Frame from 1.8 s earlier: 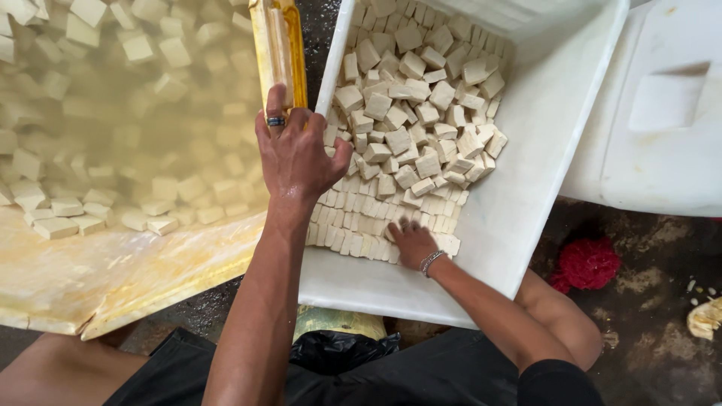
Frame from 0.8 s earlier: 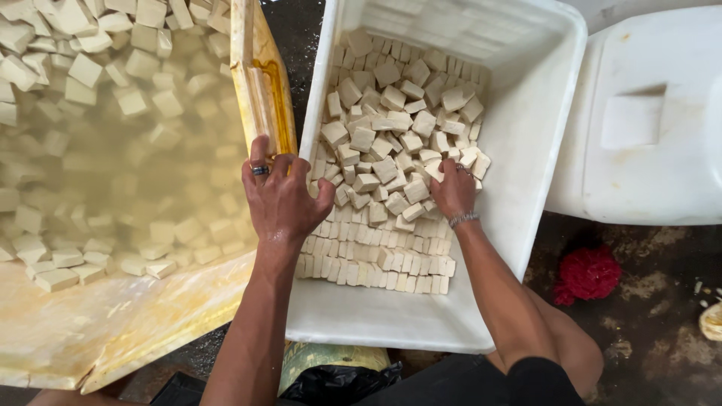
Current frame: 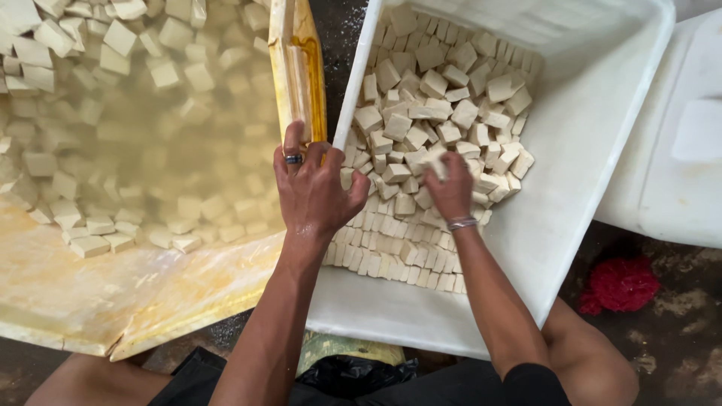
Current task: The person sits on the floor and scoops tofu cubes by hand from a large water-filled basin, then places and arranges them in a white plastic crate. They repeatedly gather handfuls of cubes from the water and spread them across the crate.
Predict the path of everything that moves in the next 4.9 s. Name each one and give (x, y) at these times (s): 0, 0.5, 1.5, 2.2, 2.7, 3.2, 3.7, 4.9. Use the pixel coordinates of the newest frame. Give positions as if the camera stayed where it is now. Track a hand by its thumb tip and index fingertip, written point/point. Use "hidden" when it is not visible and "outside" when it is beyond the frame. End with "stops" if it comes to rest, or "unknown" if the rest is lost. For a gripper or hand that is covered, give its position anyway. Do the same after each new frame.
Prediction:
handful of white tofu cubes: (434, 166) (433, 148) (400, 112) (378, 246) (374, 242) stops
handful of white tofu cubes: hidden hidden hidden hidden (441, 205) (427, 196) (435, 166) (461, 116)
right hand: (423, 168)/(440, 156) (418, 159)/(438, 137) (404, 143)/(409, 96) (385, 259)/(372, 235) (427, 213)/(438, 200) (420, 209)/(427, 197) (423, 170)/(439, 161) (440, 119)/(465, 111)

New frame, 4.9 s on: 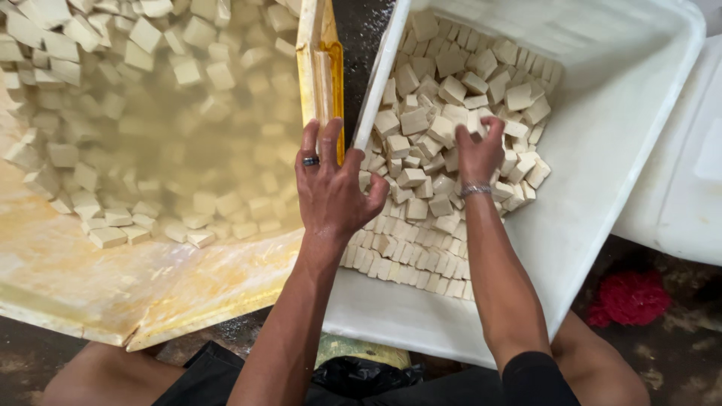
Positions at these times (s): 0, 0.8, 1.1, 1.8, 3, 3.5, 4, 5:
handful of white tofu cubes: (477, 123) (434, 131) (449, 126) hidden hidden hidden hidden hidden
small handful of white tofu cubes: hidden hidden hidden hidden (455, 201) (444, 219) (380, 226) hidden
right hand: (456, 125)/(482, 118) (417, 152)/(439, 115) (430, 144)/(461, 108) (368, 249)/(365, 233) (450, 206)/(461, 199) (439, 230)/(443, 216) (375, 239)/(381, 222) (339, 231)/(333, 213)

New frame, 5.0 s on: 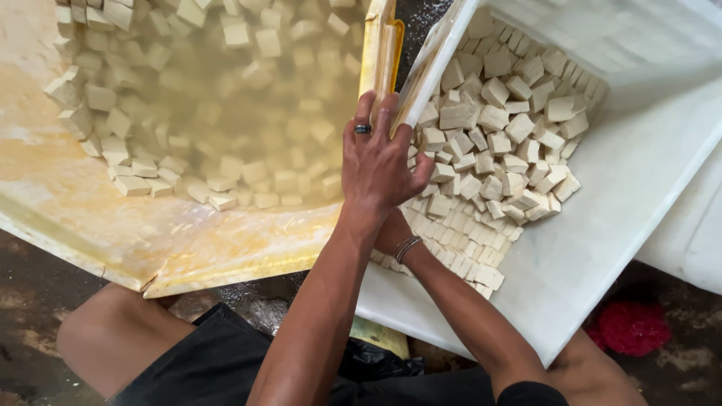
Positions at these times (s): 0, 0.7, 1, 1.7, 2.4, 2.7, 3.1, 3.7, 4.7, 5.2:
handful of white tofu cubes: hidden hidden (441, 169) (441, 125) (473, 114) (480, 112) (434, 103) (442, 87) (493, 227) (487, 257)
left hand: (419, 156)/(405, 135) (415, 156)/(402, 134) (409, 160)/(398, 141) (406, 160)/(397, 144) (408, 165)/(401, 144) (406, 164)/(399, 146) (406, 163)/(399, 144) (406, 160)/(398, 143) (407, 156)/(396, 139) (404, 150)/(394, 136)
right hand: (358, 217)/(354, 198) (356, 230)/(355, 226) (434, 180)/(436, 162) (417, 134)/(439, 133) (450, 129)/(475, 121) (452, 122)/(482, 111) (405, 120)/(422, 100) (411, 112)/(436, 85) (488, 249)/(479, 214) (469, 256)/(474, 242)

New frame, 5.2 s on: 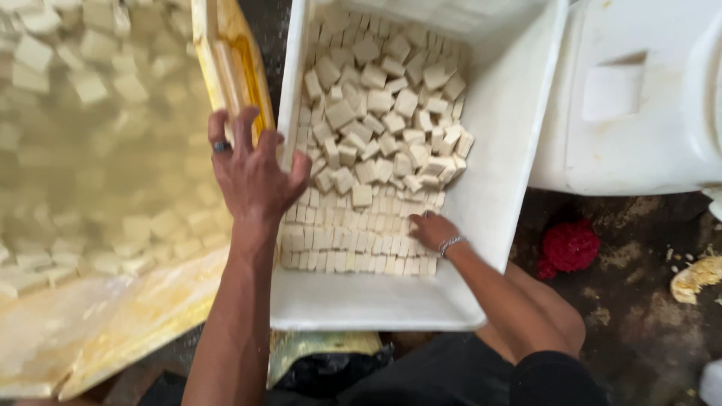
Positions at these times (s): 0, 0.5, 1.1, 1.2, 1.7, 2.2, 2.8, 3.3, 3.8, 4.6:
handful of white tofu cubes: hidden (437, 155) (416, 153) (410, 155) (403, 160) (359, 193) (390, 209) (389, 231) (393, 226) (393, 226)
right hand: (407, 233)/(409, 218) (429, 171)/(433, 153) (400, 158)/(419, 149) (401, 159)/(416, 144) (389, 165)/(413, 150) (345, 202)/(366, 182) (393, 226)/(388, 196) (392, 259)/(378, 224) (444, 174)/(440, 165) (414, 178)/(427, 160)

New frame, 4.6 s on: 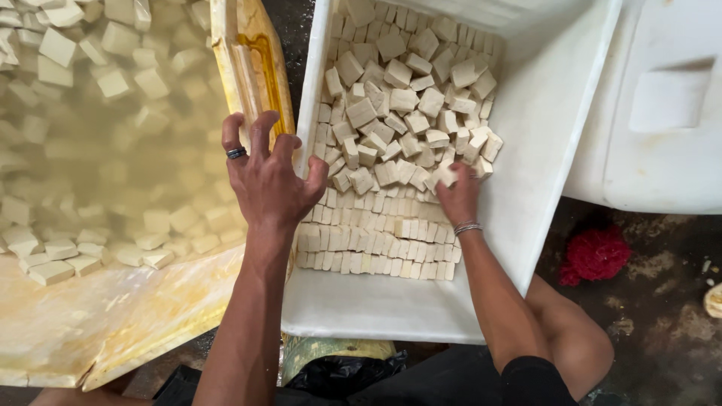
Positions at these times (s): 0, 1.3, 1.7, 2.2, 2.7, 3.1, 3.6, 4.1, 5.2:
handful of white tofu cubes: (446, 176) (379, 227) (367, 238) (373, 224) (373, 224) (373, 224) hidden hidden hidden
handful of white tofu cubes: hidden hidden hidden hidden hidden hidden (365, 177) (376, 175) (397, 162)
right hand: (436, 179)/(451, 161) (389, 229)/(368, 214) (364, 253)/(359, 216) (434, 202)/(427, 189) (390, 187)/(380, 178) (388, 187)/(381, 179) (355, 185)/(371, 162) (361, 178)/(380, 162) (393, 182)/(394, 157)

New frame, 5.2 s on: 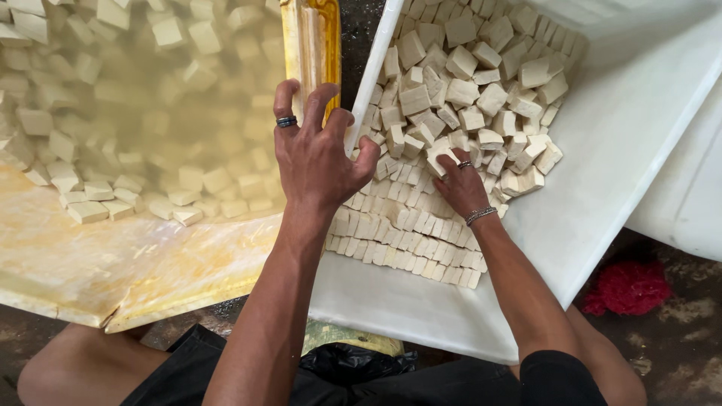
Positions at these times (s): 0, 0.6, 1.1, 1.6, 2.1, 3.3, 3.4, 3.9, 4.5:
handful of white tofu cubes: (441, 158) (369, 194) (371, 199) (368, 203) hidden hidden hidden hidden hidden
handful of white tofu cubes: hidden hidden hidden hidden (397, 135) (407, 107) (413, 104) (424, 138) hidden
left hand: (357, 140)/(346, 130) (364, 138)/(349, 124) (365, 137)/(352, 122) stops
right hand: (433, 177)/(439, 152) (378, 209)/(361, 189) (390, 213)/(358, 181) (380, 225)/(361, 195) (391, 153)/(388, 148) (406, 122)/(405, 93) (411, 121)/(408, 92) (411, 157)/(423, 125) (338, 205)/(334, 193)

